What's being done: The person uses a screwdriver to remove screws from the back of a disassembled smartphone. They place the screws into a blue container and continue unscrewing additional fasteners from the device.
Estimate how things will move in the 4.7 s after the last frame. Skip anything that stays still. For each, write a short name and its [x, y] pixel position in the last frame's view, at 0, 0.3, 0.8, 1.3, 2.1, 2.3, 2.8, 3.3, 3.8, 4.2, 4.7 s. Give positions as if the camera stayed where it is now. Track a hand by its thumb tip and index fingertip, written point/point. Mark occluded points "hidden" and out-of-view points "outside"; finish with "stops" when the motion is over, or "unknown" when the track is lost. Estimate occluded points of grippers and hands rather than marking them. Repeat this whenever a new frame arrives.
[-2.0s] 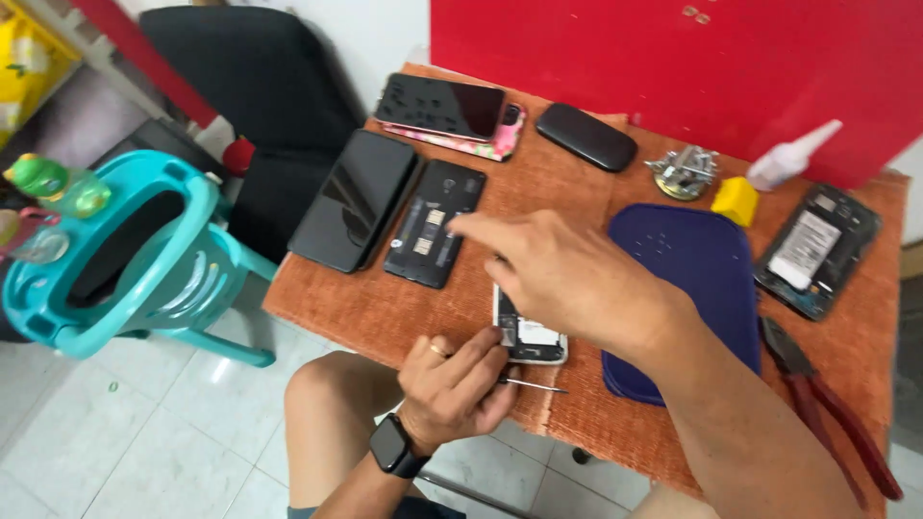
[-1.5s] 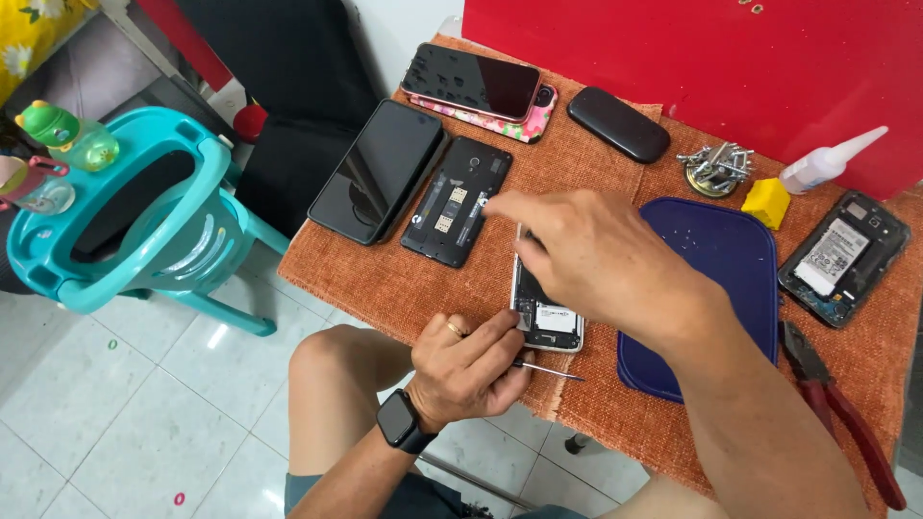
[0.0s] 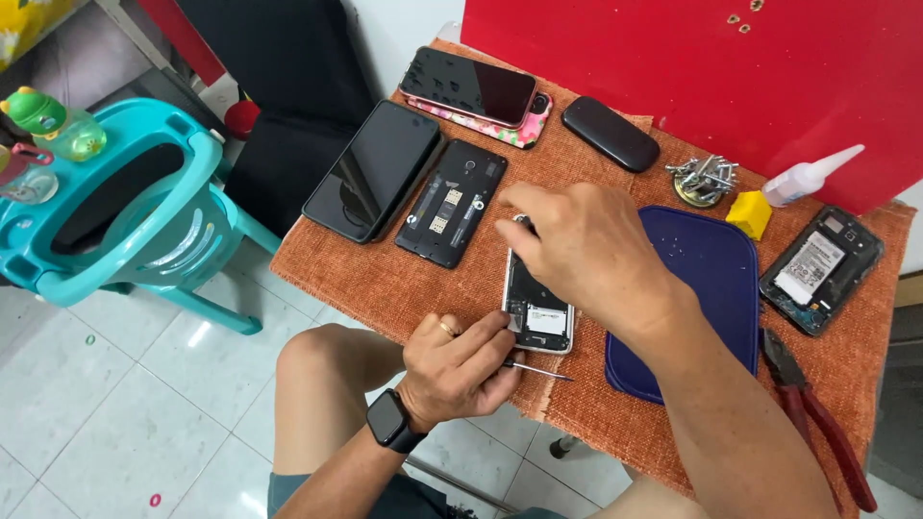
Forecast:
black precision screwdriver: [524, 222] hidden hidden hidden hidden hidden hidden hidden hidden [524, 224] [546, 231]
right hand: [505, 227]/[502, 205] [507, 236]/[506, 229] [515, 258]/[467, 237] [504, 244]/[486, 219] [506, 249]/[471, 233] [513, 239]/[486, 234] [508, 245]/[488, 227] [516, 242]/[494, 226] [503, 237]/[475, 196] [505, 226]/[489, 208] [517, 233]/[495, 198]

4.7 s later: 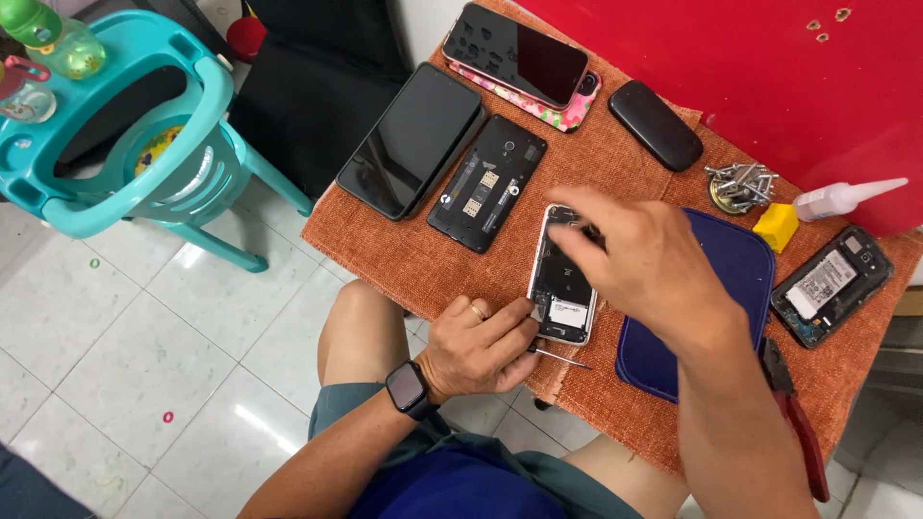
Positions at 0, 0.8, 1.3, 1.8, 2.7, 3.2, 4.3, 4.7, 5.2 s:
blue-handled screwdriver: [539, 350] [542, 350] [546, 355] [544, 355] [544, 354] [543, 353] [544, 352] [543, 353] [477, 321]
left hand: [538, 345]/[532, 323] [539, 342]/[532, 325] [545, 348]/[540, 328] [540, 344]/[537, 328] [536, 346]/[534, 327] [538, 345]/[534, 329] [534, 337]/[536, 326] [537, 341]/[536, 326] [488, 325]/[480, 293]
right hand: [562, 232]/[544, 194] [560, 236]/[534, 200] [551, 240]/[537, 207] [556, 244]/[523, 215] [559, 252]/[529, 207] [556, 236]/[553, 196] [545, 241]/[527, 190] [554, 233]/[542, 190] [552, 235]/[539, 185]

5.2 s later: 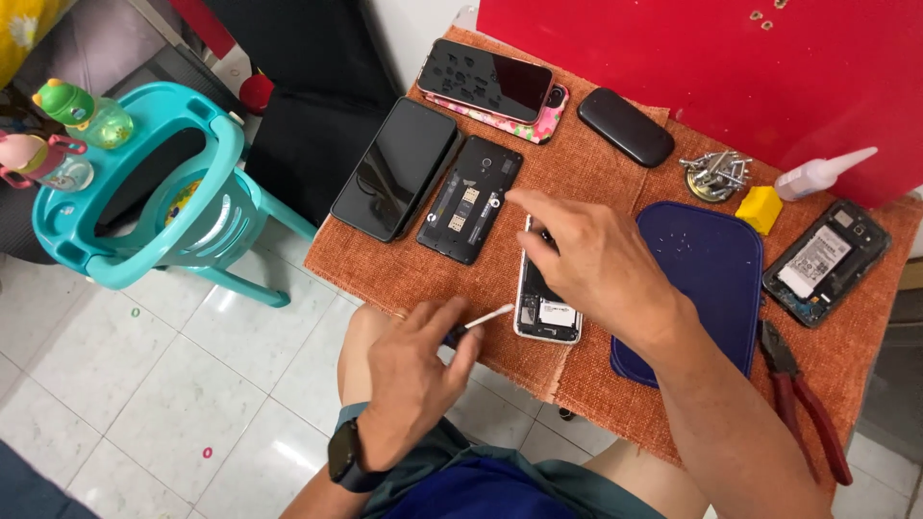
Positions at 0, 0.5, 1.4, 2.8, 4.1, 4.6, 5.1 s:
blue-handled screwdriver: [466, 327] [485, 284] [496, 277] [500, 275] [633, 265] [591, 264] [318, 469]
black precision screwdriver: [545, 236] [541, 243] [539, 236] [543, 232] [716, 285] [697, 305] [710, 342]
left hand: [476, 329]/[467, 300] [475, 294]/[481, 283] [482, 291]/[489, 280] [484, 293]/[495, 281] [616, 271]/[625, 270] [580, 277]/[591, 262] [340, 460]/[339, 461]
right hand: [522, 238]/[503, 193] [525, 239]/[502, 199] [534, 234]/[503, 187] [534, 226]/[505, 180] [694, 273]/[685, 248] [674, 246]/[663, 237] [799, 399]/[791, 382]

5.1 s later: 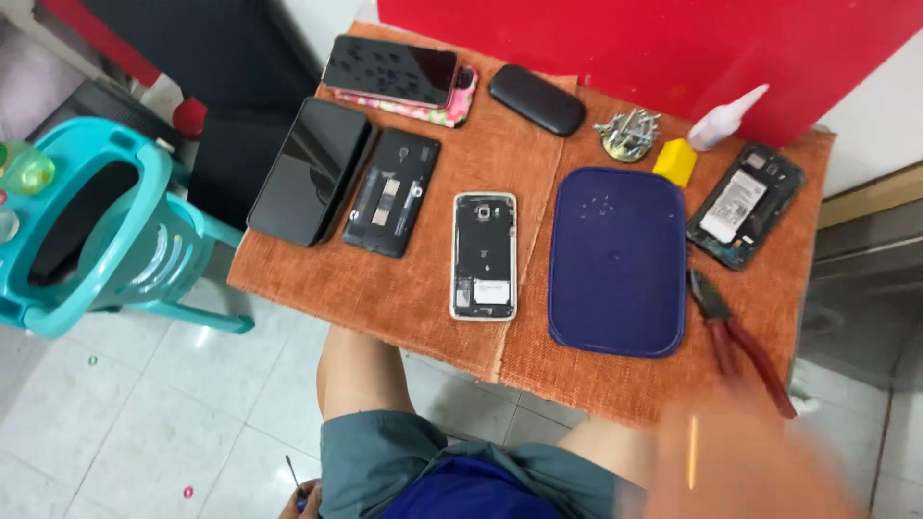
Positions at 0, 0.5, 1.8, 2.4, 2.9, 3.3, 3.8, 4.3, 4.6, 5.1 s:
blue-handled screwdriver: [298, 490] [310, 478] [278, 497] [465, 361] [460, 372] [455, 380] stops
black precision screwdriver: [637, 297] [652, 339] [601, 194] [569, 183] [561, 182] [535, 227] [535, 251] [539, 280] stops
left hand: [320, 478]/[319, 479] [331, 471]/[337, 464] [305, 483]/[298, 499] [479, 343]/[475, 337] [474, 341]/[459, 346] [470, 343]/[447, 354] stops
right hand: [734, 341]/[726, 325] [722, 286]/[703, 257] [611, 140]/[627, 118] [548, 155]/[563, 123] [548, 155]/[549, 131] [513, 198]/[505, 181] [505, 246]/[499, 216] [519, 266]/[511, 252] stops

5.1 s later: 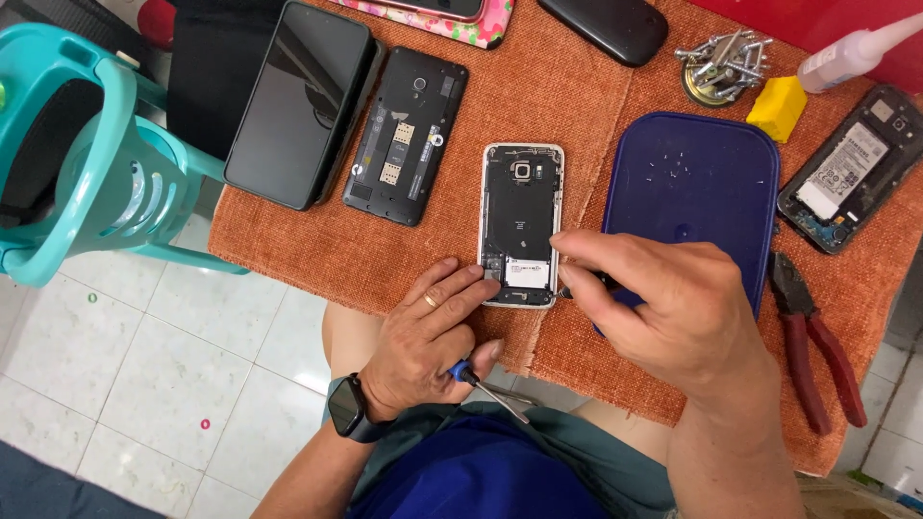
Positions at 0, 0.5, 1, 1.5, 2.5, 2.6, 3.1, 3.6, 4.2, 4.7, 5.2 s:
black precision screwdriver: [597, 284] [598, 283] [597, 283] [593, 289] [583, 301] [579, 302] [573, 307] [577, 307] [593, 302] [575, 300] [589, 295]
left hand: [499, 344]/[466, 350] [499, 344]/[465, 349] [499, 344]/[465, 349] [497, 336]/[467, 347] [493, 333]/[480, 332] [493, 333]/[476, 334] stops
right hand: [566, 261]/[563, 244] [564, 260]/[562, 244] [563, 260]/[560, 244] [544, 284]/[548, 279] [570, 287]/[548, 249] [572, 292]/[533, 246] [544, 291]/[522, 262] [560, 289]/[535, 255] [555, 283]/[550, 253] [557, 295]/[526, 262] [576, 298]/[545, 247]

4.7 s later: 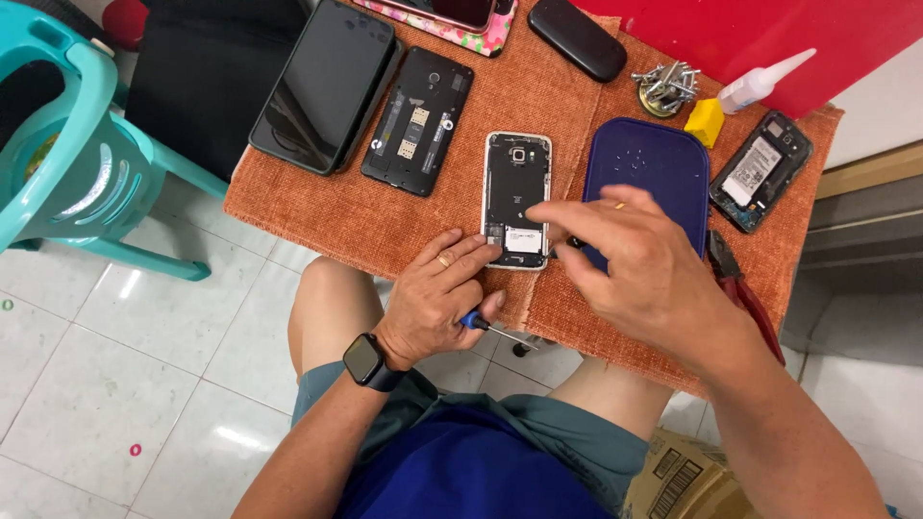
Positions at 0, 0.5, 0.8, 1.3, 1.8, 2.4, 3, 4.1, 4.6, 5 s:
right hand: [558, 240]/[535, 211] [574, 242]/[550, 199] [566, 236]/[544, 207] [559, 229]/[549, 205] [565, 238]/[542, 198] [561, 239]/[541, 199] [570, 236]/[551, 194] [560, 259]/[558, 175] [564, 251]/[540, 216] [567, 246]/[542, 212]

